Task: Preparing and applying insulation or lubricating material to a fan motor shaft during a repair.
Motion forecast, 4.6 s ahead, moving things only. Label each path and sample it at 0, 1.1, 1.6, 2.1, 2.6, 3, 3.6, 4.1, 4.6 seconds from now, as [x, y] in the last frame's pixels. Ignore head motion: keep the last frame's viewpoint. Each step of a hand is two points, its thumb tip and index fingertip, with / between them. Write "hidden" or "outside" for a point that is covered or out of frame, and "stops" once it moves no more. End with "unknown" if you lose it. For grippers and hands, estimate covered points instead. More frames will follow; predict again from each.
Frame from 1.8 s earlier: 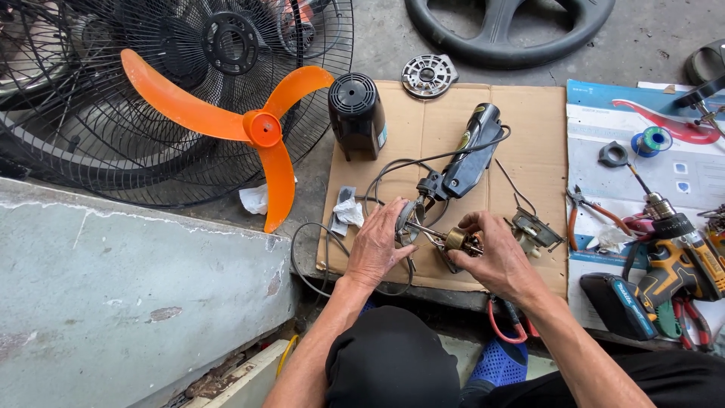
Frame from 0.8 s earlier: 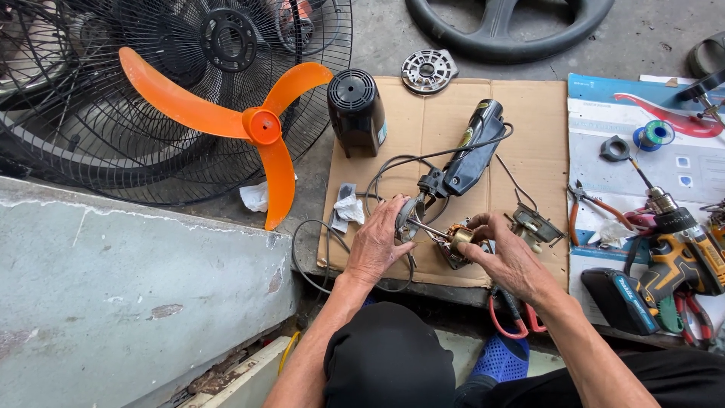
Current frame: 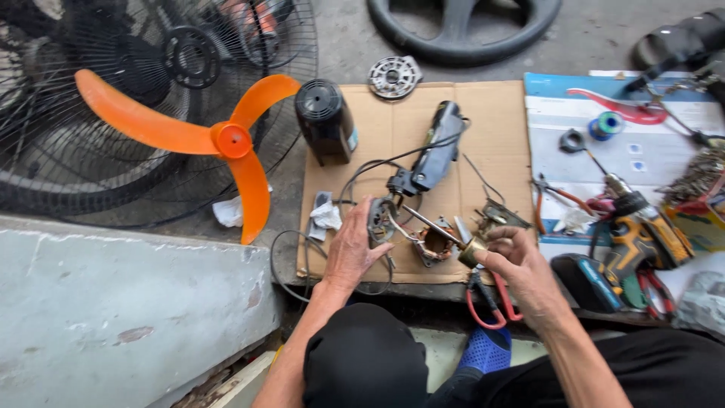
brass-colored motor rotor with steel shaft: [470, 253] [423, 267] [416, 270] [387, 302] [393, 340] [424, 352] [421, 339] [414, 355] [423, 344]
crumpled white tissue: [326, 215] [321, 212] [325, 204] [370, 288] [384, 312] [402, 330] [401, 323] [396, 333] [400, 328]
small brown spacer sleeve: hidden [419, 253] [411, 257] [379, 291] [398, 321] [412, 344] hidden hidden [414, 334]
left hand: [389, 249]/[370, 198] [332, 236]/[326, 219] [324, 223]/[320, 220] [348, 302]/[371, 292] [375, 330]/[386, 317] [392, 351]/[397, 340] [402, 338]/[405, 322] [397, 341]/[397, 333] [400, 335]/[403, 323]
right hand: [473, 256]/[487, 233] [445, 273]/[435, 263] [434, 277]/[430, 262] [404, 315]/[405, 282] [413, 340]/[399, 324] [445, 340]/[420, 331] [436, 339]/[424, 318] [430, 354]/[417, 335] [432, 362]/[432, 322]

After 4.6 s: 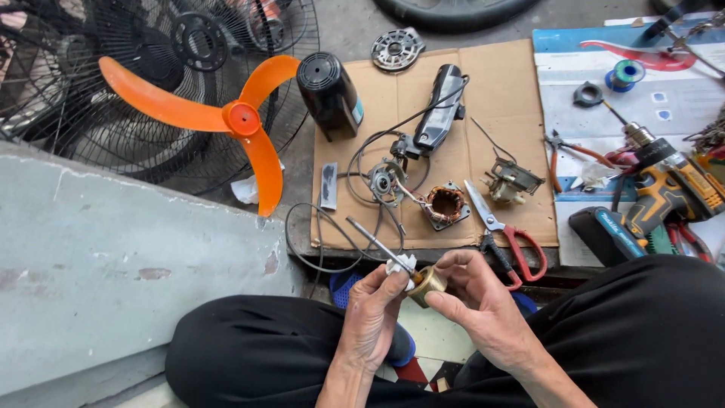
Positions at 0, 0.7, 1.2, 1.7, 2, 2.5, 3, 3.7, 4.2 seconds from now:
left hand: [404, 278]/[406, 268] [371, 269]/[396, 268] [383, 273]/[400, 275] [378, 273]/[395, 274] [373, 269]/[390, 270] [381, 275]/[400, 279] [390, 277]/[405, 277] [398, 276]/[411, 278] [399, 279]/[414, 282]
right hand: [434, 300]/[435, 266] [437, 287]/[431, 265] [423, 305]/[439, 262] [422, 305]/[437, 265] [421, 306]/[437, 262] [434, 301]/[435, 269] [451, 279]/[427, 271] [435, 299]/[430, 275] [450, 278]/[415, 297]

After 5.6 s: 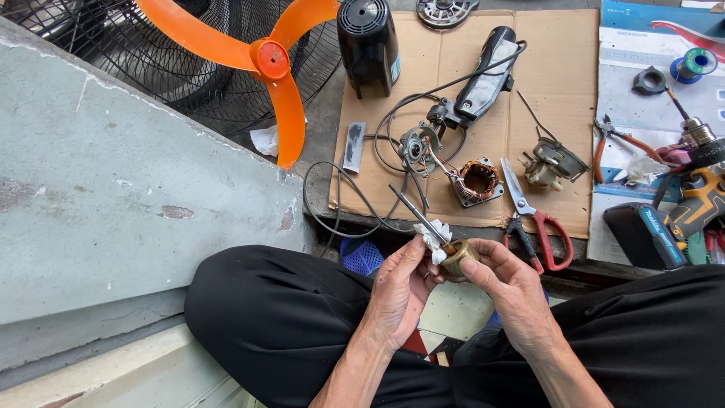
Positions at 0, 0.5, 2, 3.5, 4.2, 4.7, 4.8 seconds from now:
brass-colored motor rotor with steel shaft: [457, 258] [455, 261] [477, 248] [463, 254] [456, 241] [470, 243] [474, 243]
small brown spacer sleeve: [450, 249] [449, 252] [474, 237] hidden hidden hidden hidden
left hand: [418, 242]/[437, 244] [407, 238]/[425, 239] [409, 238]/[425, 231] [445, 249]/[453, 244] [433, 243]/[445, 237] [443, 255]/[447, 240] [440, 256]/[445, 239]
right hand: [467, 268]/[460, 247] [473, 262]/[455, 250] [502, 245]/[470, 241] [455, 279]/[476, 238] [457, 269]/[464, 226] [481, 259]/[476, 230] [486, 258]/[480, 229]

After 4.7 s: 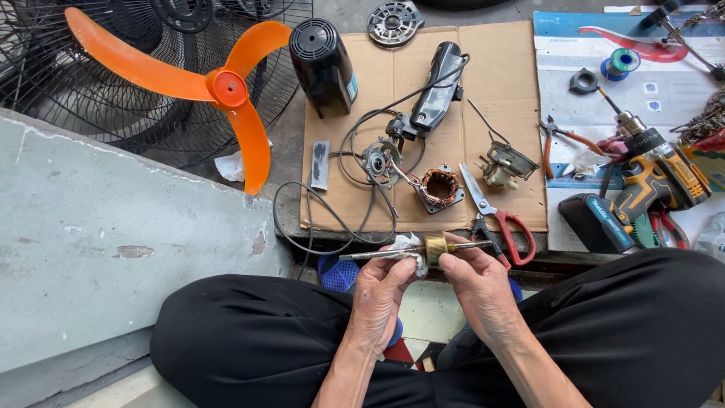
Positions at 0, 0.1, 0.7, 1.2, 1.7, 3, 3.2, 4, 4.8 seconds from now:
brass-colored motor rotor with steel shaft: [435, 249] [439, 249] [437, 245] [428, 246] [436, 239] [468, 214] [466, 219] [461, 229] [447, 239]
crumpled white tissue: [407, 250] [405, 249] [414, 250] [408, 245] [413, 239] [401, 217] [395, 218] [399, 206] [399, 206]
small brown spacer sleeve: hidden hidden hidden hidden hidden [456, 213] [454, 217] [449, 227] [433, 237]
left hand: [410, 265]/[412, 249] [407, 265]/[410, 249] [407, 262]/[417, 249] [403, 253]/[412, 246] [412, 253]/[413, 239] [398, 215]/[406, 220] [396, 219]/[387, 215] [413, 240]/[415, 222] [439, 249]/[429, 228]
right hand: [447, 263]/[441, 235] [452, 263]/[445, 234] [447, 262]/[444, 230] [433, 267]/[437, 231] [449, 250]/[441, 228] [485, 221]/[466, 212] [479, 229]/[468, 218] [481, 236]/[460, 225] [464, 239]/[451, 241]

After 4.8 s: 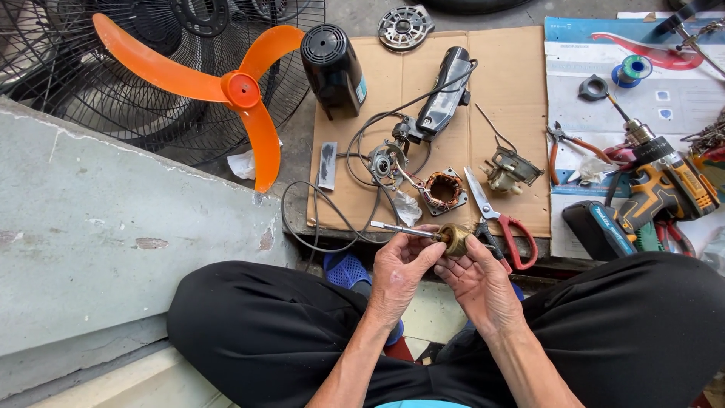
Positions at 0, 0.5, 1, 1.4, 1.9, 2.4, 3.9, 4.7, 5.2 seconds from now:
left hand: [446, 249]/[437, 228] [445, 245]/[440, 234] [439, 239]/[437, 240] [441, 243]/[433, 225] [422, 233]/[432, 227] [436, 243]/[433, 236] [413, 230]/[429, 233] [431, 242]/[432, 231] [438, 249]/[438, 232]
right hand: [471, 240]/[459, 242] [465, 244]/[456, 241] [456, 248]/[455, 231] [461, 249]/[461, 230] [467, 247]/[464, 231] [469, 244]/[460, 238] [462, 248]/[459, 232] [454, 258]/[458, 230] [466, 252]/[457, 233]

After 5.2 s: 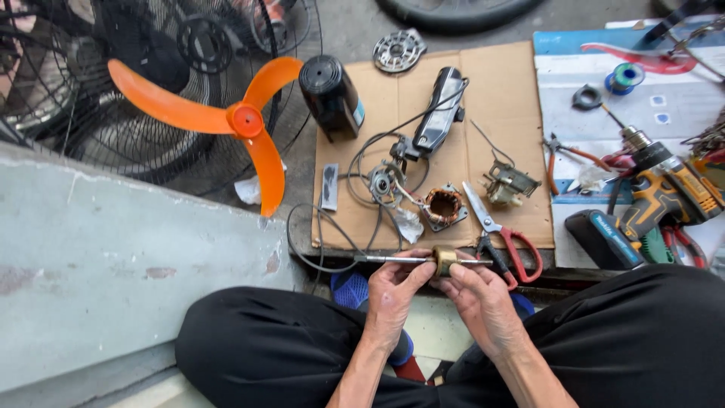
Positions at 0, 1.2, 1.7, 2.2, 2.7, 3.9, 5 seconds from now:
brass-colored motor rotor with steel shaft: [444, 262] [639, 194] outside outside outside [441, 249] [419, 263]
left hand: [430, 270]/[429, 253] [432, 189]/[429, 179] [509, 105]/[506, 105] [505, 113]/[505, 105] [509, 104]/[506, 86] [453, 273]/[436, 229] [434, 281]/[417, 243]
right hand: [459, 271]/[450, 252] [657, 206]/[654, 181] outside outside outside [468, 250]/[456, 230] [509, 218]/[506, 206]

